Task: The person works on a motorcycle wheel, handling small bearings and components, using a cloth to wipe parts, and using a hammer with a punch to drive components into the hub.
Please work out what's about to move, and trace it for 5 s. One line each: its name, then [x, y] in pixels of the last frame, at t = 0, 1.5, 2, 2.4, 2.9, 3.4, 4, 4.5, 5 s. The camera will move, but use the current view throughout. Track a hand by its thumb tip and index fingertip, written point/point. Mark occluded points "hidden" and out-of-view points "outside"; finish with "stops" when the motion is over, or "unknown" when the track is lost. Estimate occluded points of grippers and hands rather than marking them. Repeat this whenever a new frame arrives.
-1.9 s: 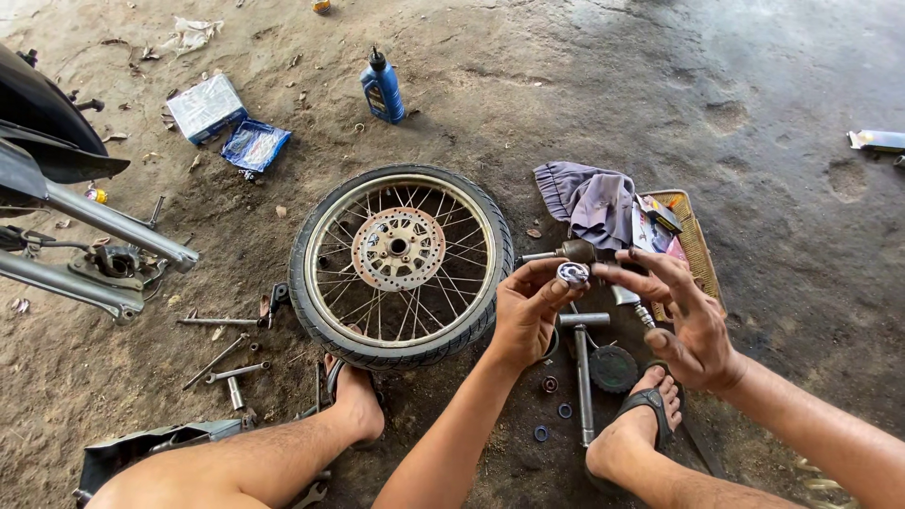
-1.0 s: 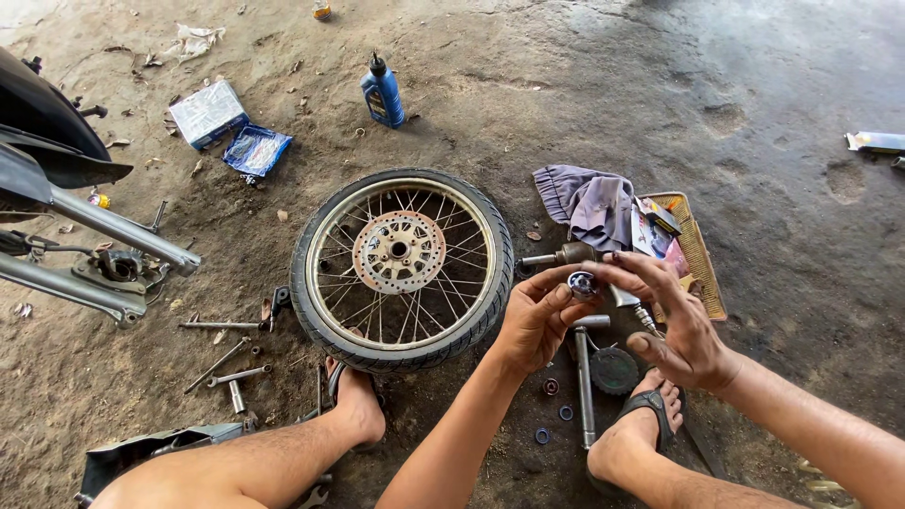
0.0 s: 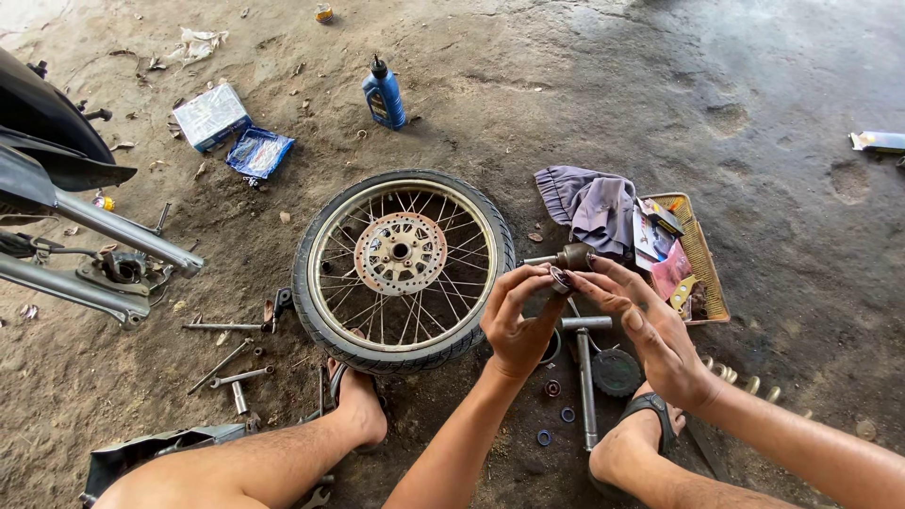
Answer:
steel ball bearing: [560, 279] [583, 286] [576, 291] [577, 289] [582, 294] [548, 258] [494, 233] [508, 246] [517, 265]
blue bearing seal ring: [567, 414] [567, 414] [567, 414] [567, 414] [567, 414] [567, 414] hidden hidden [573, 269]
left hand: [570, 287]/[550, 279] [564, 280]/[577, 281] [560, 278]/[572, 281] [563, 283]/[575, 281] [563, 281]/[582, 283] [546, 265]/[534, 243] [487, 241]/[483, 221] [501, 252]/[500, 232] [507, 269]/[513, 250]
right hand: [633, 312]/[591, 259] [628, 352]/[625, 283] [629, 358]/[601, 300] [620, 358]/[592, 288] [608, 351]/[590, 287] [587, 338]/[577, 300] [562, 420]/[565, 397] [567, 414]/[571, 388] [581, 267]/[616, 245]

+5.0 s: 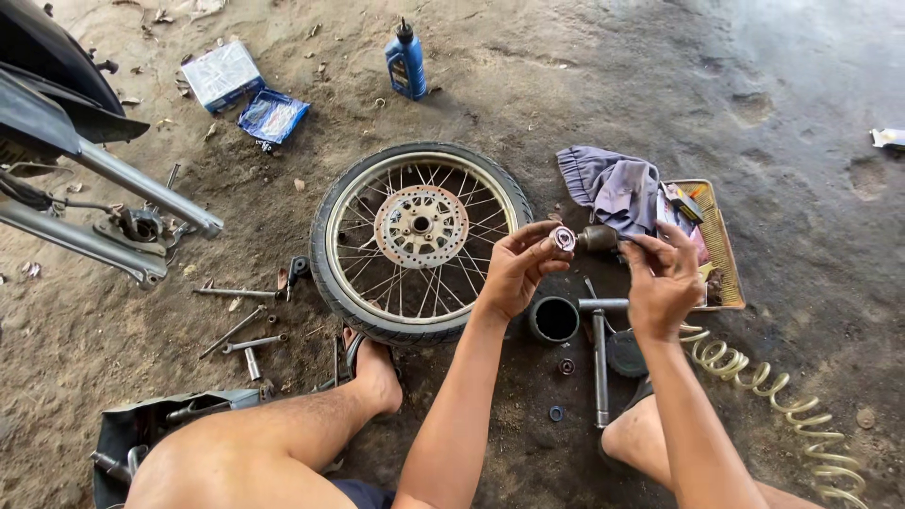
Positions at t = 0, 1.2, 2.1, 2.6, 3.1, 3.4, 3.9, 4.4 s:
steel ball bearing: [563, 239] [578, 247] [571, 265] [553, 328] [541, 373] stops
steel ball bearing: [566, 366] [566, 366] [566, 366] [566, 366] [566, 366] [570, 367] [601, 350] [580, 290]
blue bearing seal ring: [622, 245] [578, 244] [572, 262] hidden hidden hidden hidden hidden
blue bearing seal ring: [556, 413] [556, 413] [556, 413] [556, 413] [556, 413] [565, 389] [585, 342] [578, 289]
T-shaped steel hammer: [600, 356] [600, 356] [600, 356] [607, 348] [619, 342] stops
left hand: [550, 243]/[555, 225] [568, 244]/[569, 236] [576, 269]/[570, 258] [536, 375]/[532, 366] [556, 413]/[558, 406] [552, 417]/[559, 407] [580, 344]/[586, 341] [574, 287]/[587, 284]
right hand: [625, 244]/[665, 224] [582, 243]/[605, 222] [575, 269]/[596, 255] [599, 339]/[606, 329] [592, 351]/[597, 337] [568, 377]/[571, 347] [593, 357]/[608, 334] [574, 301]/[596, 271]

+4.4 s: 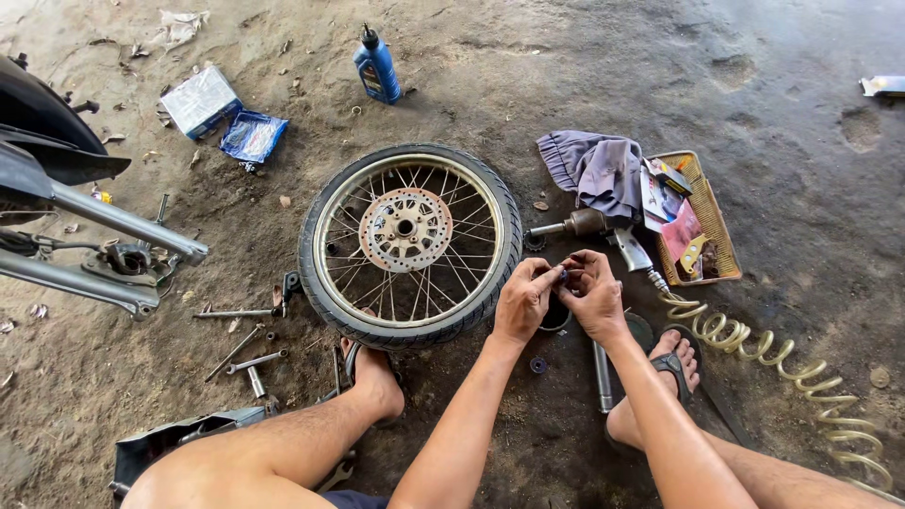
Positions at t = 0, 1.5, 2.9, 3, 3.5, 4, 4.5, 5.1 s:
steel ball bearing: [561, 277] [548, 277] [532, 293] [529, 296] [529, 296] [516, 280] [499, 268] [487, 248]
dark round tub lid: [638, 334] [638, 334] [638, 334] [638, 334] [638, 334] [619, 326] [624, 312] [546, 306]
left hand: [552, 275]/[564, 270] [547, 274]/[542, 270] [533, 296]/[527, 292] [530, 300]/[525, 296] [527, 300]/[522, 293] [514, 284]/[509, 277] [500, 272]/[494, 267] [490, 252]/[482, 248]
right hand: [555, 288]/[575, 256] [557, 277]/[570, 257] [544, 331]/[539, 321] [544, 327]/[543, 326] [546, 328]/[553, 313] [605, 340]/[626, 308] [619, 338]/[635, 291] [540, 334]/[548, 279]

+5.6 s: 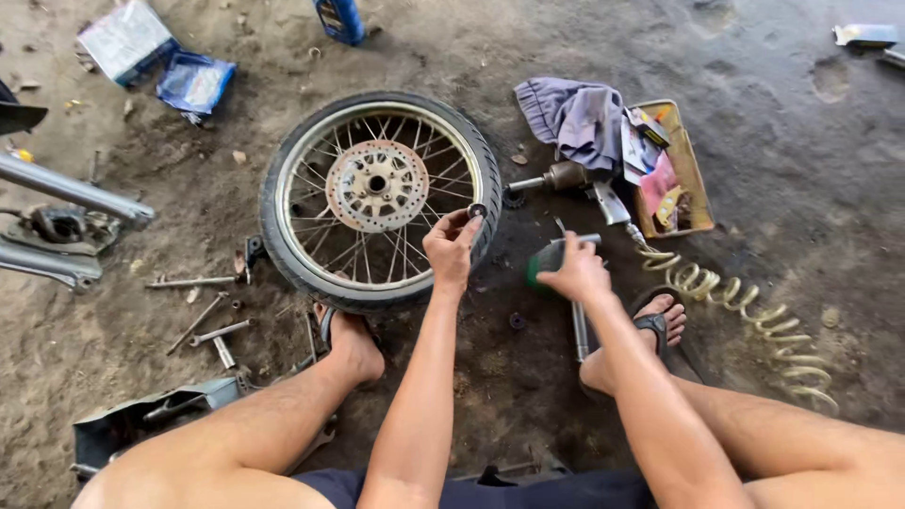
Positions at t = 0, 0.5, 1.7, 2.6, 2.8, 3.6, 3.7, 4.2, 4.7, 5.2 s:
steel ball bearing: [477, 212] [478, 209] [388, 203] [327, 222] [347, 236] [355, 238] [350, 232] [372, 167] [372, 176] [377, 178]
green grease tub: [547, 270] [695, 325] [682, 321] stops
dark round tub lid: [559, 259] [712, 310] [702, 324] [702, 324] [702, 324] hidden hidden hidden hidden hidden
purple-grey cloth: [575, 120] [575, 120] [575, 120] [575, 120] [575, 120] [562, 110] [551, 115] [517, 109] [505, 129] [479, 143]
left hand: [481, 217]/[471, 210] [483, 213]/[475, 209] [375, 213]/[377, 200] [303, 230]/[297, 233] [333, 236]/[339, 229] [347, 226]/[348, 223] [337, 220]/[340, 218] [360, 159]/[358, 162] [357, 165]/[358, 167] [354, 165]/[358, 175]
right hand: [540, 278]/[570, 235] [677, 300]/[749, 290] [515, 317]/[516, 293] [618, 300]/[628, 253] [593, 331]/[612, 305] [563, 119]/[580, 128] [562, 108]/[583, 126] [532, 91]/[551, 90] [508, 107]/[512, 112] [471, 134]/[468, 139]

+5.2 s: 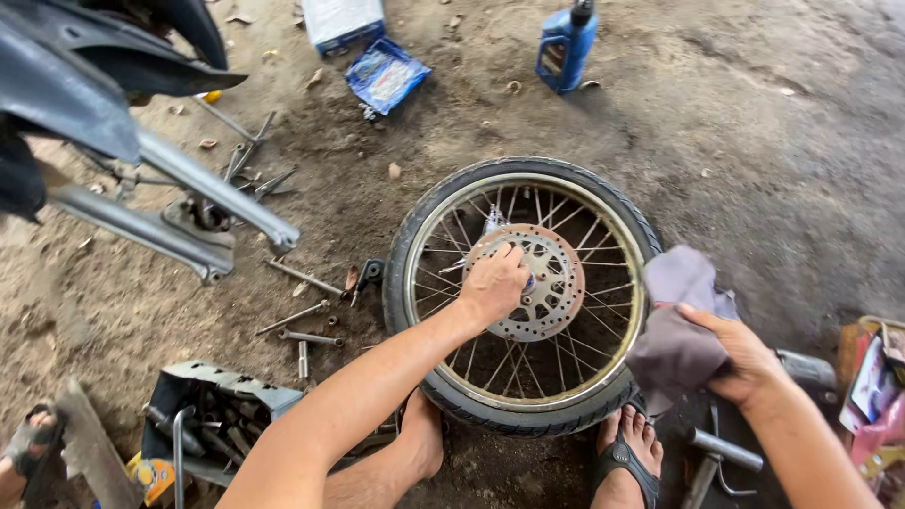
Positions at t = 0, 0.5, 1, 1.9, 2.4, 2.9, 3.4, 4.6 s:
purple-grey cloth: [680, 325] [655, 297] [628, 315] [636, 319] [578, 308] [670, 366] [752, 341] [734, 284]
left hand: [513, 272]/[511, 282] [641, 289]/[638, 287] [584, 282]/[615, 295] [631, 315]/[631, 312] [559, 309]/[565, 307] [690, 386]/[677, 336] [711, 368]/[717, 351] [456, 454]/[484, 397]
right hand: [677, 314]/[666, 310] [667, 331]/[602, 299] [636, 412]/[613, 327] [639, 351]/[638, 349] [619, 413]/[605, 399] [657, 388]/[651, 378] [763, 331]/[773, 319] [666, 494]/[695, 505]

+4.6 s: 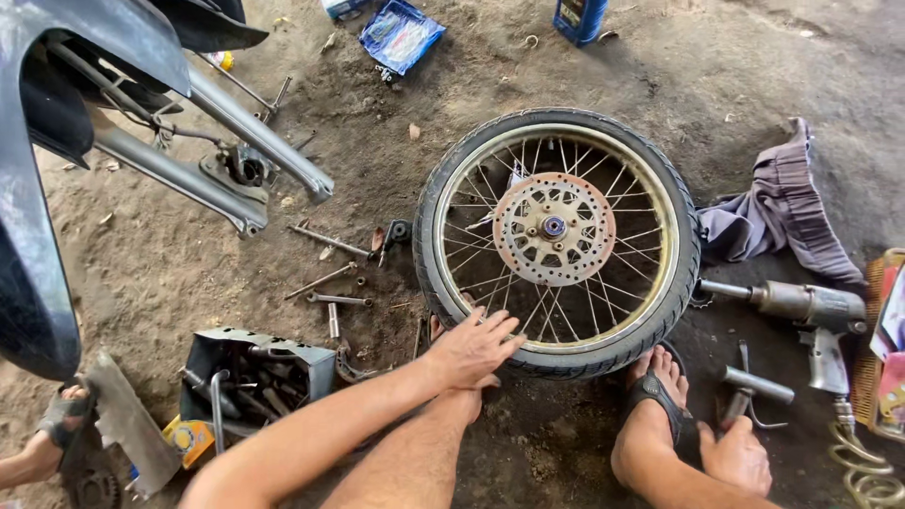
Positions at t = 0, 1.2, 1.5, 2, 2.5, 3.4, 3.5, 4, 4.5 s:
T-shaped steel hammer: [733, 417] [755, 343] [606, 275] [589, 267] [587, 261] [587, 264] [586, 256] [593, 276] [590, 260]
spoked motorcycle wheel with brake disc: [556, 240] [564, 264] stops
left hand: [500, 388]/[525, 333] [553, 320]/[554, 269] [536, 310]/[542, 263] [535, 314]/[539, 265] [536, 321]/[538, 268] [533, 325]/[537, 266] [533, 325]/[537, 266] [530, 328]/[539, 266] [526, 329]/[538, 266]
right hand: [699, 425]/[727, 434] [748, 331]/[740, 324] [625, 315]/[623, 300] [613, 295]/[613, 272] [612, 290]/[618, 268] [611, 289]/[613, 272] [615, 289]/[615, 268] [623, 304]/[620, 284] [616, 287]/[618, 267]

